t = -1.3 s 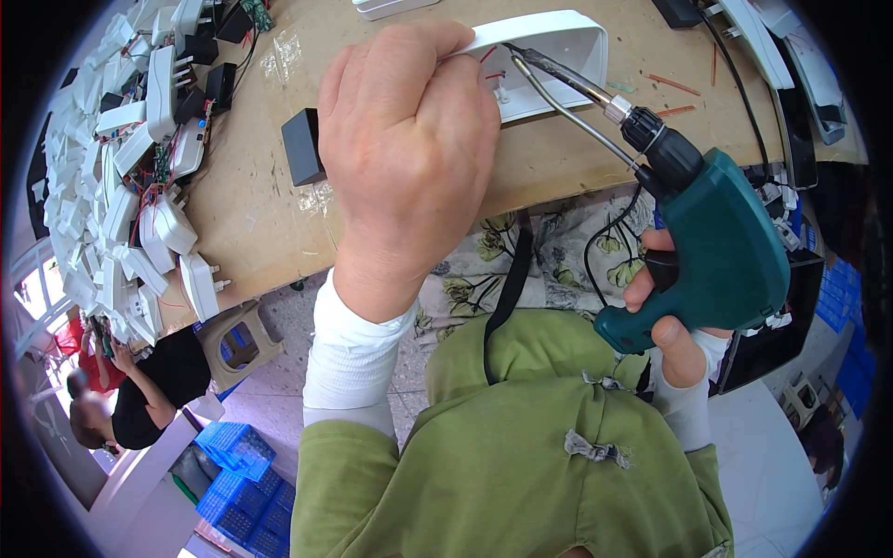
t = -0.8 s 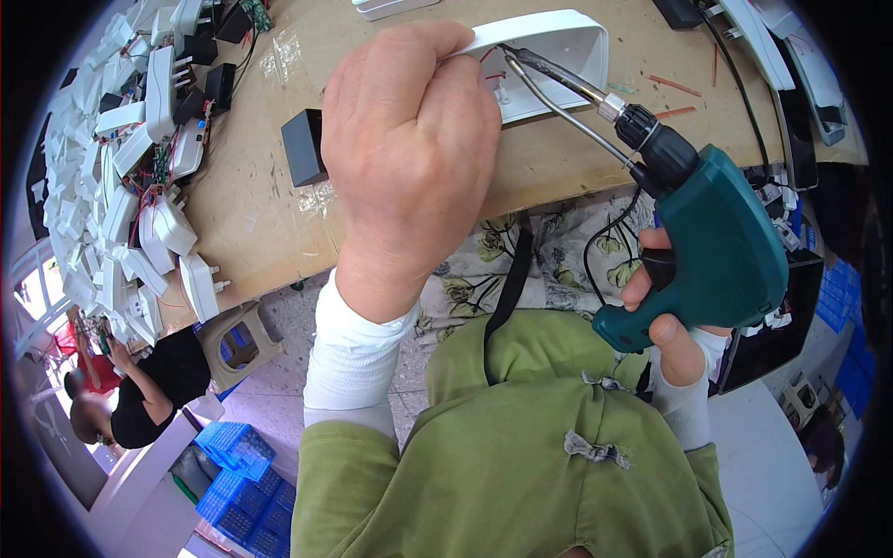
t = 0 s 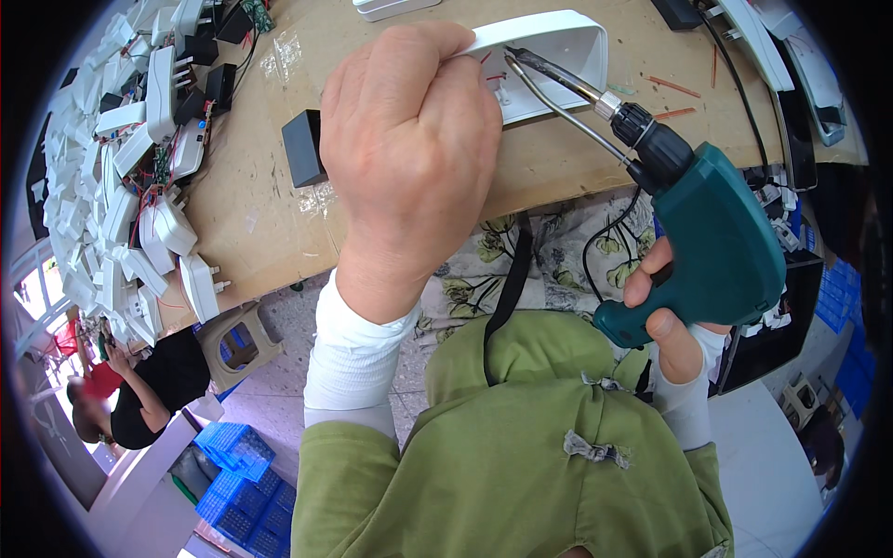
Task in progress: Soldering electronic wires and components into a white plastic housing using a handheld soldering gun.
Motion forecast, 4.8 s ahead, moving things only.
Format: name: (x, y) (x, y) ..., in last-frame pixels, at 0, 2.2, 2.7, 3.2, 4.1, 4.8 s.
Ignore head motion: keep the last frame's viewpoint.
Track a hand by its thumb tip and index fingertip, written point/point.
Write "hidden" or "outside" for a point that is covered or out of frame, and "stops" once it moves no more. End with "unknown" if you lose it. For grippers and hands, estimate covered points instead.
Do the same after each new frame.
green soldering gun: (706, 239) (707, 226) (708, 228) (708, 233) (706, 233) (763, 162)
right hand: (654, 313)/(664, 231) (644, 305)/(678, 202) (643, 307)/(662, 223) (645, 312)/(663, 228) (641, 315)/(665, 223) (730, 267)/(707, 130)

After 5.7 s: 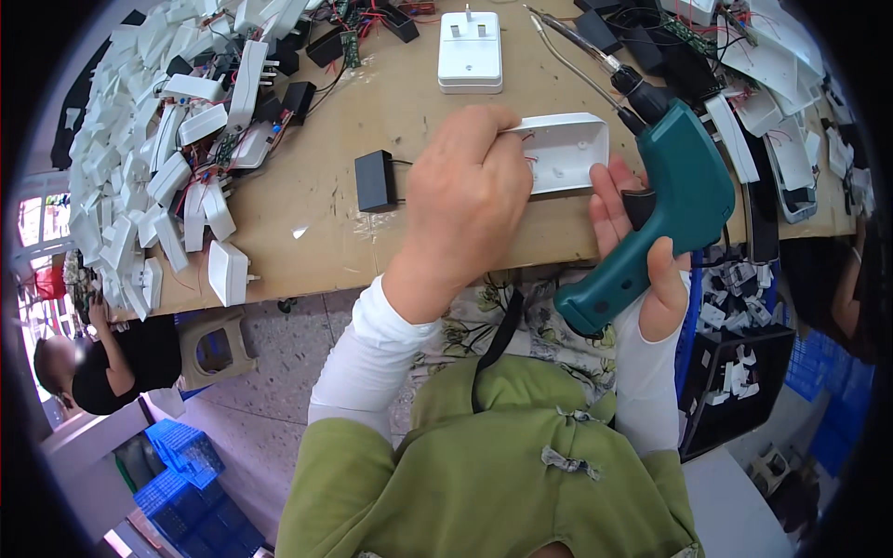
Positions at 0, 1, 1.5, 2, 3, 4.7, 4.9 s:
green soldering gun: (677, 188) (672, 195) (746, 290) (770, 337) (769, 310) hidden (748, 309)
white plastic housing: (553, 153) (570, 162) (451, 15) hidden (778, 34) stops
white plastic housing: hidden outside outside outside outside (543, 175) (543, 175)
black capacitor with wired circuit boards: (375, 181) (375, 181) (410, 185) (674, 121) stops
left hand: (510, 154)/(515, 141) (537, 185)/(534, 147) (469, 65)/outside unknown
right hand: (668, 238)/(654, 165) (660, 231)/(645, 180) (719, 350)/(723, 259) (743, 369)/(753, 308) (739, 354)/(743, 286) unknown

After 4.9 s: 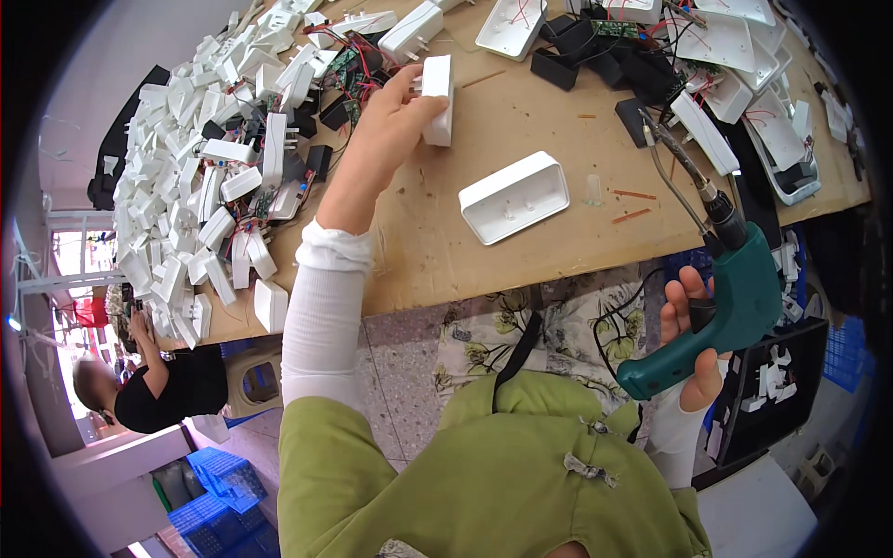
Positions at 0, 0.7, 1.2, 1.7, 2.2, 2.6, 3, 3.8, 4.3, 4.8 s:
green soldering gun: (742, 293) (741, 288) (740, 281) (739, 274) (739, 270) (742, 268) (742, 269) (745, 274) (747, 277) (731, 263)
white plastic housing: (437, 100) (468, 65) (488, 108) stops
black capacitor with wired circuit boards: hidden hidden (339, 67) (359, 33) (277, 87) (307, 132) (380, 214) (357, 215) (357, 215) (357, 244)
left hand: (437, 97)/(418, 64) (422, 55)/(422, 38) (470, 120)/(445, 76) (381, 32)/(359, 41) (280, 91)/(281, 89) (302, 155)/(291, 135) (354, 202)/(358, 195) (403, 294)/(390, 278) (428, 231)/(434, 223) (464, 267)/(460, 251)

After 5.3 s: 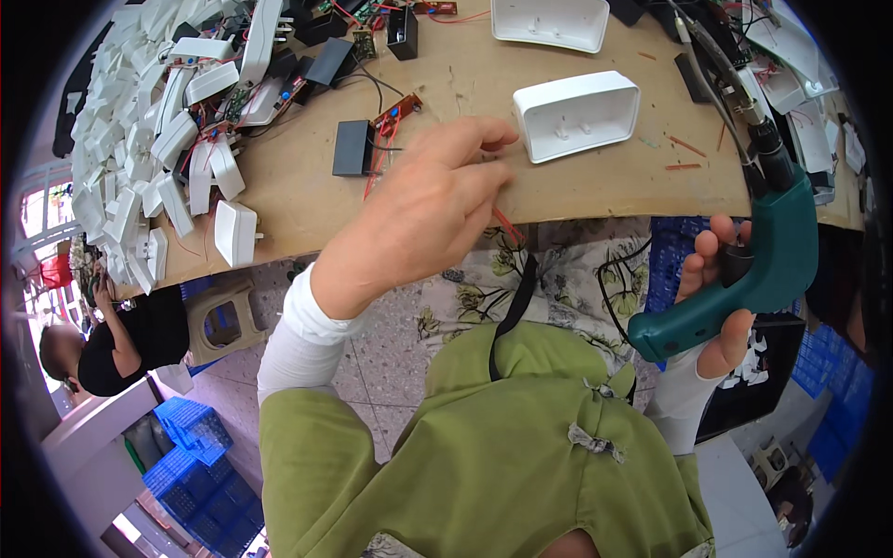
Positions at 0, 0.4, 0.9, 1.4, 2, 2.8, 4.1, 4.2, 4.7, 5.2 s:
green soldering gun: (779, 244) (776, 233) (771, 220) (741, 197) (697, 189) (685, 192) (722, 301) (722, 294) (719, 275) (719, 272)
black capacitor with wired circuit boards: (354, 148) (352, 148) (376, 148) (347, 140) (407, 155) (398, 170) (384, 170) stops
left hand: (489, 190)/(506, 173) (464, 206)/(462, 203) (504, 180)/(525, 165) (242, 38)/(241, 28) (512, 193)/(522, 184) (528, 180)/(527, 172) (533, 144)/(533, 131) (533, 137)/(536, 128) stops

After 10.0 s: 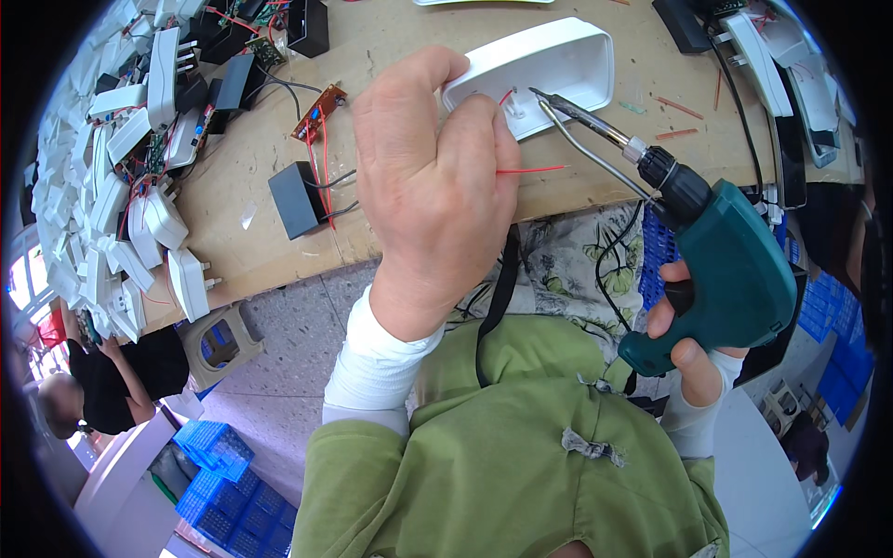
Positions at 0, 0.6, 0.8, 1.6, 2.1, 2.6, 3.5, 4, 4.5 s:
green soldering gun: hidden (737, 271) (736, 273) (738, 273) (737, 269) (738, 265) (727, 242) (727, 233) (727, 232)
left hand: (478, 117)/(487, 103) (485, 177)/(490, 137) (490, 184)/(502, 159) (483, 175)/(511, 142) (479, 111)/(484, 95) (475, 93)/(484, 84) (475, 95)/(483, 90) (477, 97)/(485, 88) (474, 88)/(486, 81)

